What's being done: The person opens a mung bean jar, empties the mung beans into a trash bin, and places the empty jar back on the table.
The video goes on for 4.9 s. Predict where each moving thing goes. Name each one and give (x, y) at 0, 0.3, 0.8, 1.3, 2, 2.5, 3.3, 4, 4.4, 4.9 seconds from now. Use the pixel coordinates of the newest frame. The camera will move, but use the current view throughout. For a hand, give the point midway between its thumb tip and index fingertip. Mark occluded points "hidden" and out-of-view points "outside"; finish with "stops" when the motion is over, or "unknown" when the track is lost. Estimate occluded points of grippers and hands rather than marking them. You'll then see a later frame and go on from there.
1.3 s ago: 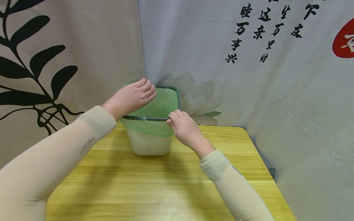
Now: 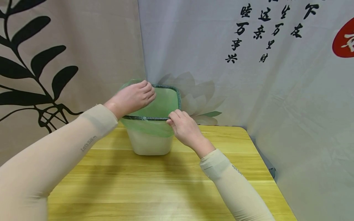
clear glass jar: hidden hidden hidden (145, 95) (144, 95) (143, 93) (138, 88) (132, 87) (128, 88) (126, 89)
left hand: (146, 94) (146, 92) (146, 91) (143, 87) (142, 85) (141, 90) (139, 87) (136, 86) (133, 87) (130, 88)

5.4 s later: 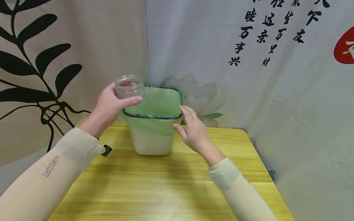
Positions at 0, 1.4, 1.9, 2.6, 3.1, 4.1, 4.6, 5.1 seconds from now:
clear glass jar: (129, 90) (124, 101) (125, 110) (124, 122) (124, 129) (126, 144) (130, 152) (133, 155)
left hand: (134, 90) (129, 101) (129, 109) (128, 122) (129, 129) (130, 143) (134, 150) (136, 153)
right hand: (174, 116) (192, 127) (195, 132) (199, 140) (204, 145) (208, 151) (212, 156) (212, 159)

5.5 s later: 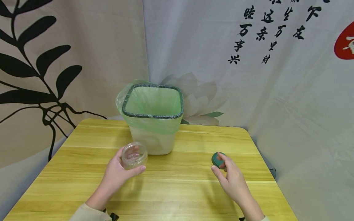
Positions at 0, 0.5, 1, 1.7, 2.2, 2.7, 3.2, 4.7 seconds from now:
clear glass jar: (134, 157) (134, 159) (135, 162) (136, 163) (142, 166) (149, 168) (153, 169) (161, 171)
left hand: (138, 155) (137, 158) (138, 160) (139, 161) (144, 164) (150, 167) (154, 169) (162, 171)
right hand: (212, 160) (211, 163) (211, 166) (212, 168) (212, 171) (211, 173) (210, 174) (209, 177)

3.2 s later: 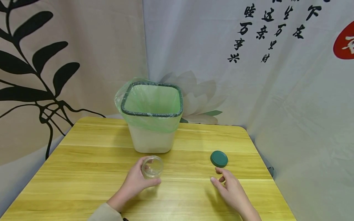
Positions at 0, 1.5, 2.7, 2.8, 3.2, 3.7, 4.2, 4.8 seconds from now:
clear glass jar: (152, 168) (160, 170) (169, 167) (170, 167) (176, 164) (181, 159) (187, 154) (187, 149)
left hand: (153, 168) (161, 170) (170, 166) (171, 166) (176, 164) (182, 158) (186, 154) (186, 149)

